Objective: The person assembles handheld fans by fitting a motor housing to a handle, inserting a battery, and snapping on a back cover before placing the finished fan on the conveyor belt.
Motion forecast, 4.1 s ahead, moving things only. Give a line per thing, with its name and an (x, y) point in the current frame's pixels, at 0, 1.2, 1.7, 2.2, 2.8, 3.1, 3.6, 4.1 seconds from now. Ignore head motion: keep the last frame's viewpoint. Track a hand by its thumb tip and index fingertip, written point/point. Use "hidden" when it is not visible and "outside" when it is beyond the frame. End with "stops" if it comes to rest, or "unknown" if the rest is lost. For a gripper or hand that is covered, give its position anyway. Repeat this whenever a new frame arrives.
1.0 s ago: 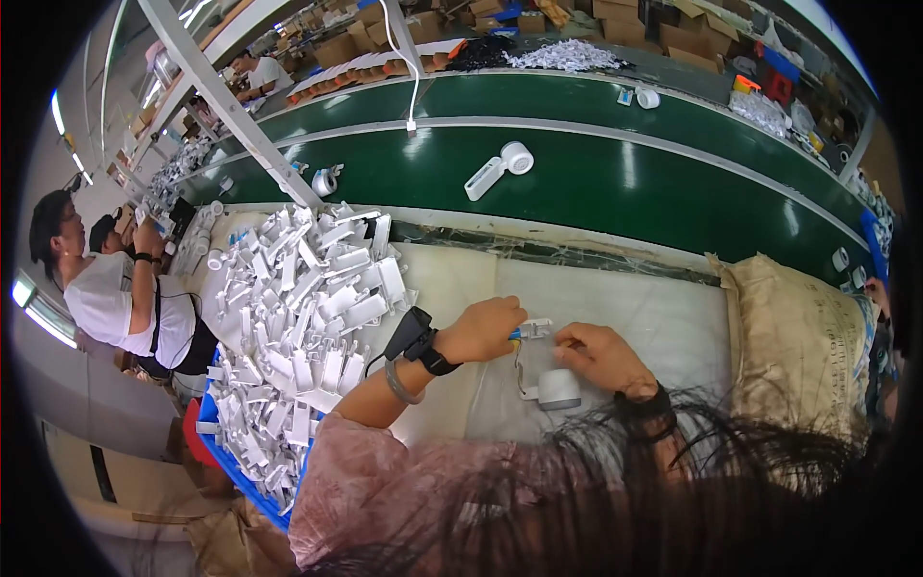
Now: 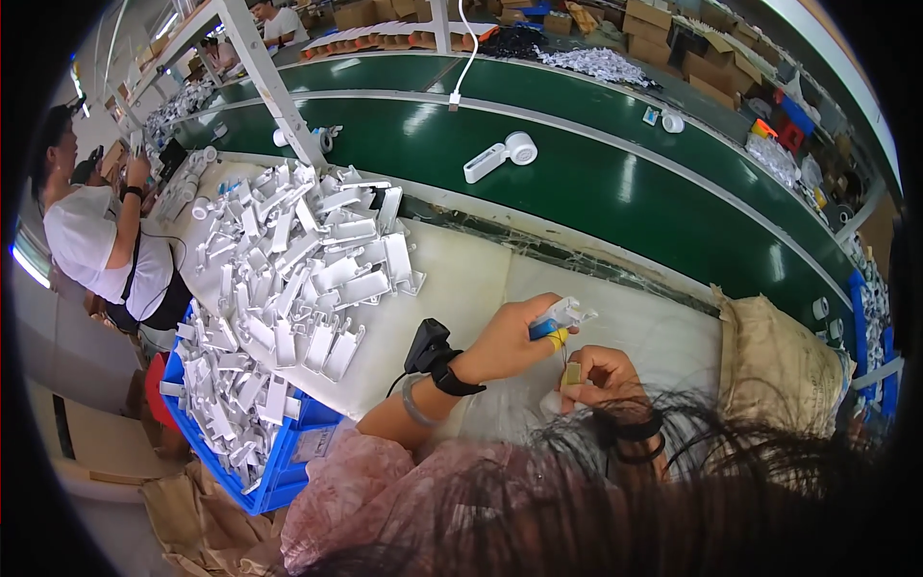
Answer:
round white fan motor housing: (560, 401) (581, 354) (576, 363) stops
left hand: (559, 337)/(570, 318) (552, 322)/(562, 312) (562, 341)/(570, 320) (567, 348)/(573, 324) (570, 353)/(580, 326) (572, 345)/(581, 322) stops
right hand: (566, 390)/(585, 387) (590, 337)/(596, 335) (587, 339)/(590, 332) (588, 344)/(590, 338) (586, 344)/(591, 336) (585, 344)/(590, 336) stops

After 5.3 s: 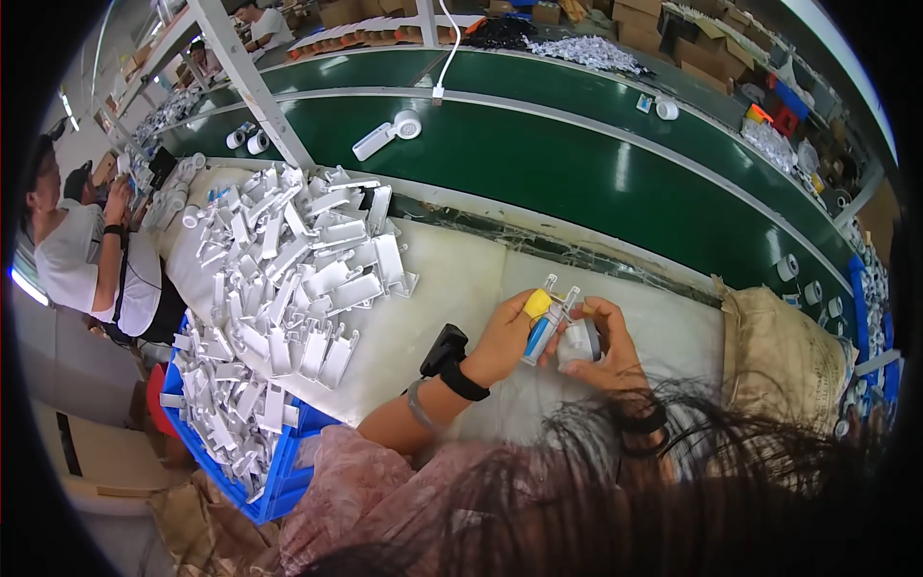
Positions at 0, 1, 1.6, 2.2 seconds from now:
white fan handle with blue battery: (544, 326) (553, 352) (555, 359) (549, 377)
round white fan motor housing: (578, 343) (623, 320) (613, 323) (596, 323)
left hand: (539, 307)/(559, 304) (564, 331)/(579, 325) (568, 330)/(580, 343) (571, 328)/(587, 334)
right hand: (570, 349)/(590, 304) (625, 337)/(625, 295) (609, 338)/(615, 296) (588, 332)/(607, 294)

